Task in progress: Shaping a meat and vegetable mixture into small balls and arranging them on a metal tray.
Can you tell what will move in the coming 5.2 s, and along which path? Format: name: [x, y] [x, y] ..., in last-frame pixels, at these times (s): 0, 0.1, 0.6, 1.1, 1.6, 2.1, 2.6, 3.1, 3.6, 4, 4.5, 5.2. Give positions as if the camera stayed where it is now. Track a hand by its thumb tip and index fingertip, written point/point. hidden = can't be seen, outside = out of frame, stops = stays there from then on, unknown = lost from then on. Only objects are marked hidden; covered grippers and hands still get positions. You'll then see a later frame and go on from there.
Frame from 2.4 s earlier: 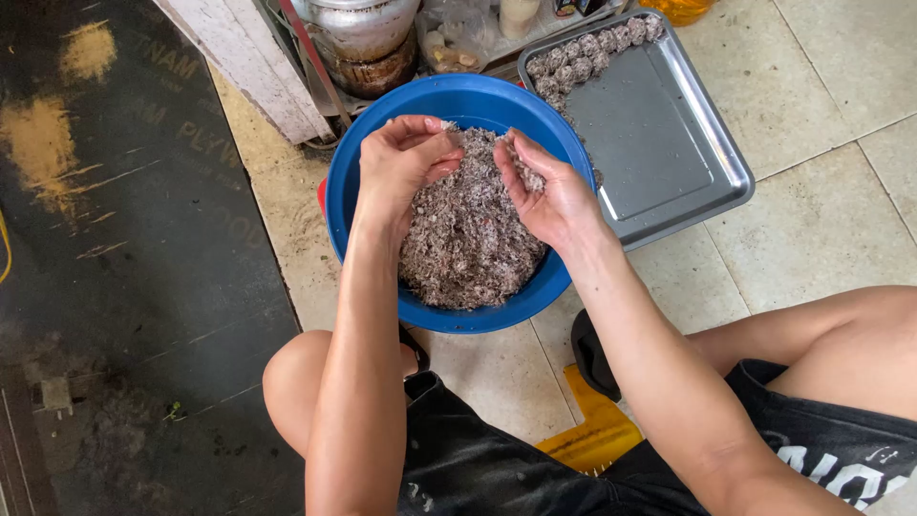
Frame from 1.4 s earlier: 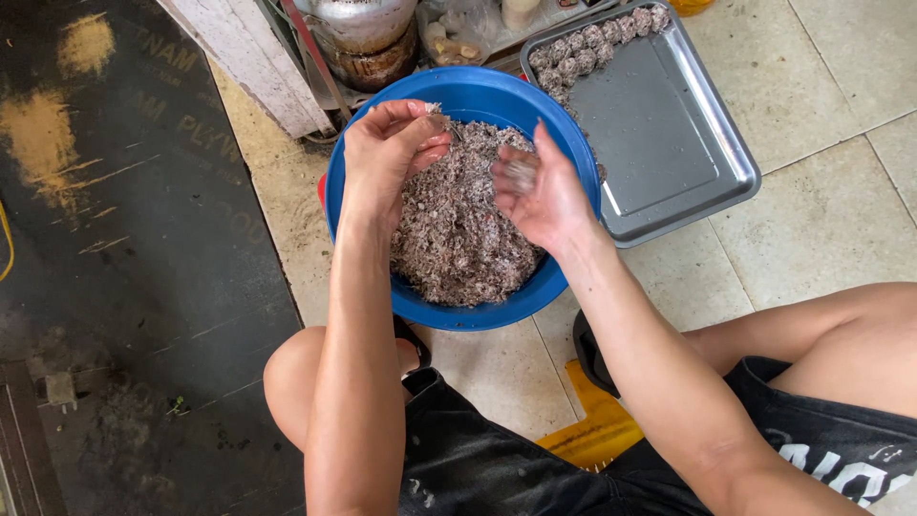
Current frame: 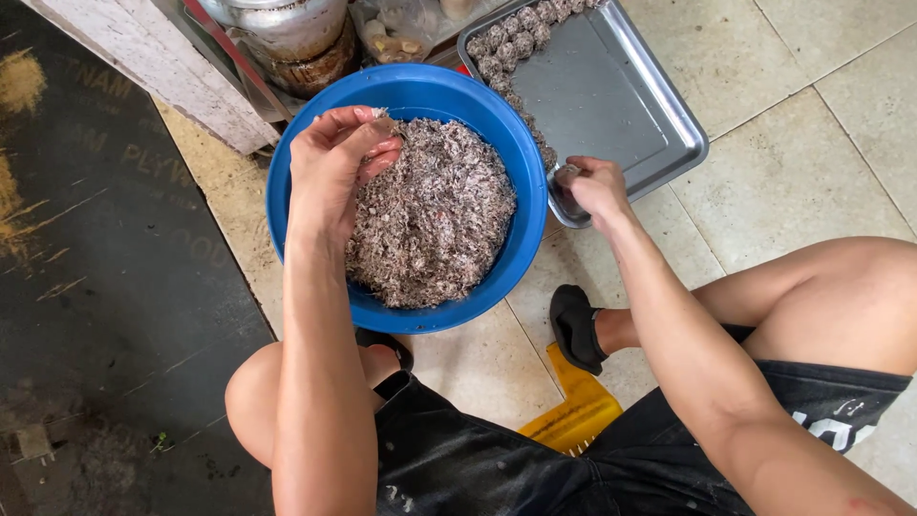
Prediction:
left hand: [380, 121]/[374, 115] [378, 121]/[372, 116] [355, 104]/[330, 125] [309, 143]/[303, 146] [311, 163]/[310, 178] [330, 223]/[328, 236] [340, 220]/[338, 232] [346, 208]/[351, 217] [359, 170]/[366, 175] [361, 181]/[392, 182] [365, 164]/[401, 150] [403, 169]/[424, 158]
right hand: [560, 175]/[566, 159] [560, 175]/[565, 159] [568, 120]/[567, 102] [405, 150]/[415, 122] [460, 136]/[480, 114] [463, 174]/[479, 151] [429, 214]/[431, 187] [432, 263]/[421, 209] unknown

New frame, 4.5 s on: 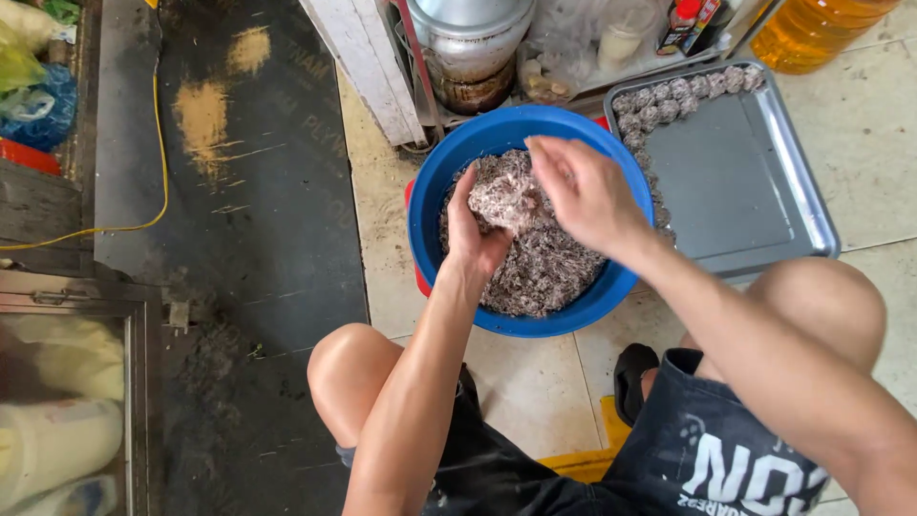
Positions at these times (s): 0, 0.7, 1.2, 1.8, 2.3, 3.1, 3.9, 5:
large lump of meat mixture: [504, 195] [522, 211] [498, 186] [511, 192] [506, 210] [503, 188] stops
small speckled meatball: hidden [549, 174] [583, 168] [572, 181] [563, 191] [568, 215] [574, 209] [565, 192]
left hand: [470, 166]/[505, 160] [504, 177]/[525, 171] [470, 168]/[489, 159] [482, 167]/[501, 158] [486, 178]/[501, 176] [474, 160]/[491, 158] [470, 158]/[490, 153] [476, 162]/[500, 163]
right hand: [525, 161]/[523, 149] [512, 157]/[531, 176] [603, 108]/[563, 152] [563, 141]/[563, 176] [523, 198]/[520, 189] [560, 176]/[552, 184] [586, 163]/[569, 198] [524, 188]/[530, 165]

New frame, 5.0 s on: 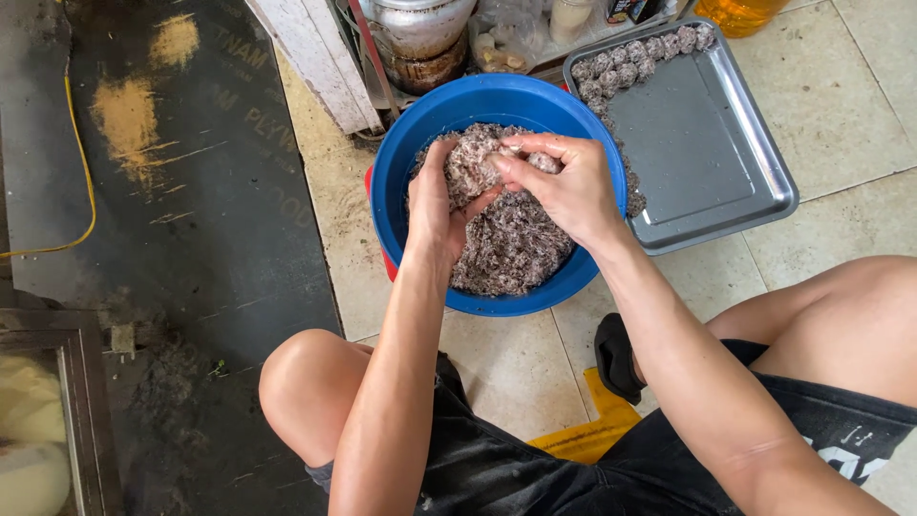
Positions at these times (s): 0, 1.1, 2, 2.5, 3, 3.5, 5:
large lump of meat mixture: [474, 166] [455, 159] [456, 153] [468, 152] [473, 154] [479, 151] [475, 167]
small speckled meatball: [542, 163] hidden [559, 179] [609, 160] [642, 215] stops
left hand: [446, 138]/[471, 139] [419, 133]/[442, 127] [423, 126]/[449, 120] [434, 123]/[460, 117] [443, 123]/[466, 119] [446, 121]/[468, 116] [452, 128]/[481, 134]
right hand: [499, 162]/[504, 138] [526, 193]/[529, 193] [569, 153]/[544, 160] [625, 130]/[597, 144] [641, 207]/[640, 196] [625, 217]/[641, 204] [461, 107]/[489, 151]

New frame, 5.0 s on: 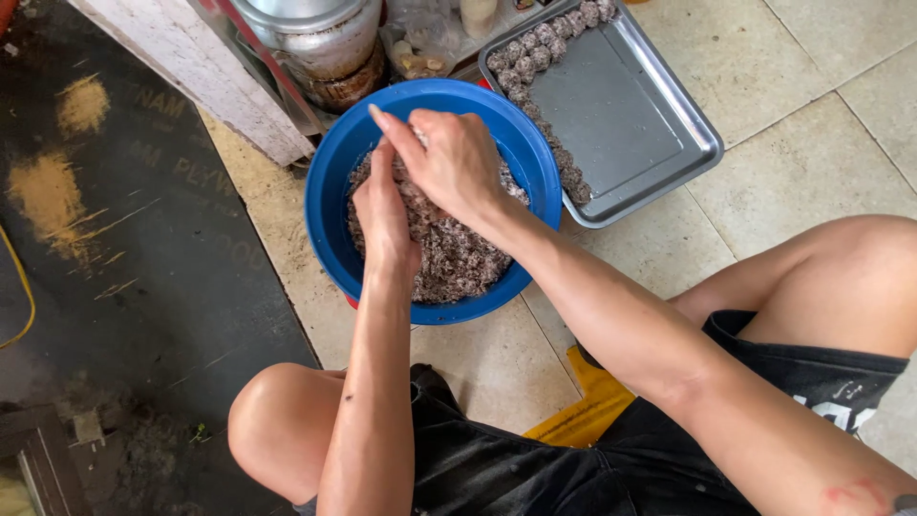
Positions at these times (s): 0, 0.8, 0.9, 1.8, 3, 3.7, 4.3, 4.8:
large lump of meat mixture: [410, 179] [393, 174] [394, 175] [444, 218] [411, 186] [407, 183] [406, 184] [418, 192]
small speckled meatball: hidden [473, 174] [476, 177] [470, 141] [475, 162] [491, 175] [525, 160] [595, 210]
left hand: [379, 145]/[411, 145] [353, 139]/[393, 139] [355, 138]/[394, 139] [454, 171]/[459, 170] [396, 129]/[416, 135] [391, 126]/[411, 131] [386, 126]/[409, 138] [401, 128]/[420, 139]
right hand: [382, 122]/[420, 161] [482, 140]/[480, 158] [479, 140]/[470, 153] [498, 110]/[469, 108] [489, 147]/[470, 152] [502, 157]/[481, 161] [527, 138]/[511, 144] [597, 184]/[596, 186]

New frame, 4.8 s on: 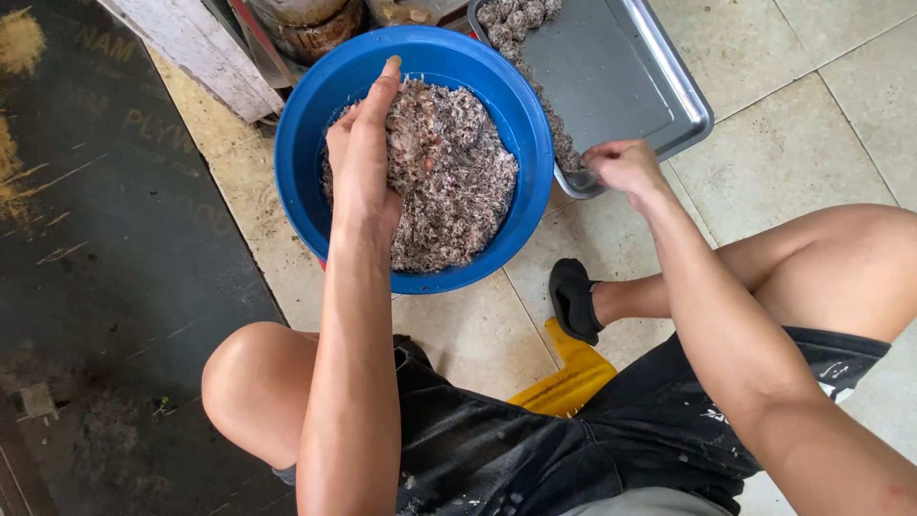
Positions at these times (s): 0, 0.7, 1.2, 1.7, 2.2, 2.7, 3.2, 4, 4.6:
large lump of meat mixture: [407, 143] [405, 138] [413, 156] [416, 155] [413, 150] [375, 132] [370, 129] [371, 131] [369, 120]
small speckled meatball: hidden hidden hidden [416, 89] [416, 85] [457, 93] [447, 145] [452, 135] [486, 97]
left hand: [390, 68]/[410, 83] [370, 64]/[415, 82] [374, 94]/[391, 89] [375, 102]/[417, 112] [372, 96]/[415, 107] [318, 91]/[375, 94] [304, 84]/[366, 83] [309, 86]/[366, 83] [310, 78]/[371, 76]
right hand: [587, 150]/[586, 152] [577, 109]/[572, 96] [379, 109]/[391, 125] [368, 96]/[398, 111] [373, 98]/[418, 117] [443, 55]/[454, 84] [455, 104]/[441, 122] [458, 113]/[440, 120] [494, 71]/[473, 81]

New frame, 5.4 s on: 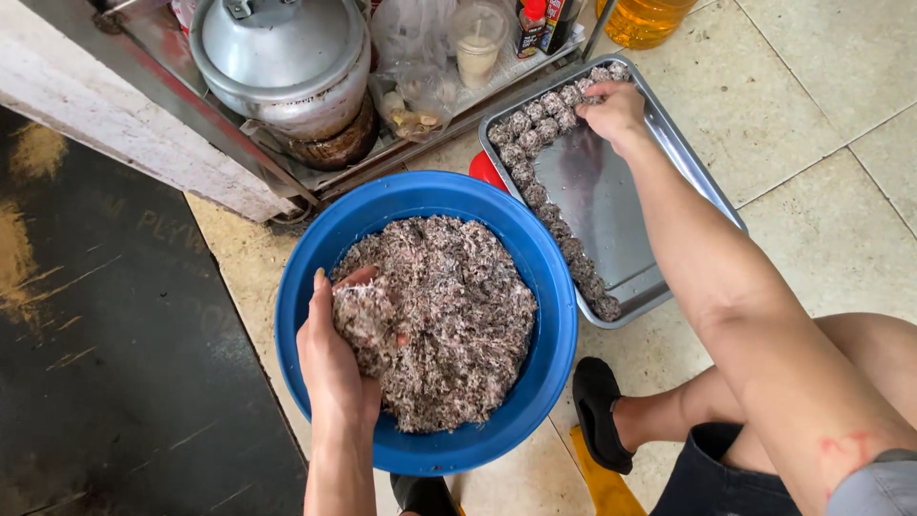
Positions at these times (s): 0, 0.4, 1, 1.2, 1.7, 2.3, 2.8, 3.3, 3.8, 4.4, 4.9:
large lump of meat mixture: [365, 315] [371, 315] [380, 322] [386, 355] [395, 366] [386, 354] [365, 341] [349, 343] [391, 343] [371, 330] [354, 336]
small speckled meatball: hidden hidden hidden hidden [383, 320] [393, 297] [412, 282] [482, 263] [445, 266] [405, 285] [485, 271]
left hand: [312, 277]/[373, 268] [326, 281]/[380, 271] [322, 292]/[367, 265] [314, 305]/[387, 286] [288, 314]/[372, 286] [274, 312]/[377, 286] [402, 323]/[397, 307] [378, 307]/[384, 307] [411, 318]/[417, 306] [391, 309]/[396, 293] [366, 307]/[374, 296]
right hand: [579, 107]/[586, 94] [594, 93]/[594, 82] [353, 309]/[367, 311] [337, 334]/[362, 316] [338, 329]/[389, 327] [343, 329]/[387, 321] [403, 270]/[381, 250] [470, 221]/[480, 251] [470, 212]/[457, 248] [410, 282]/[388, 236] [489, 218]/[468, 244]

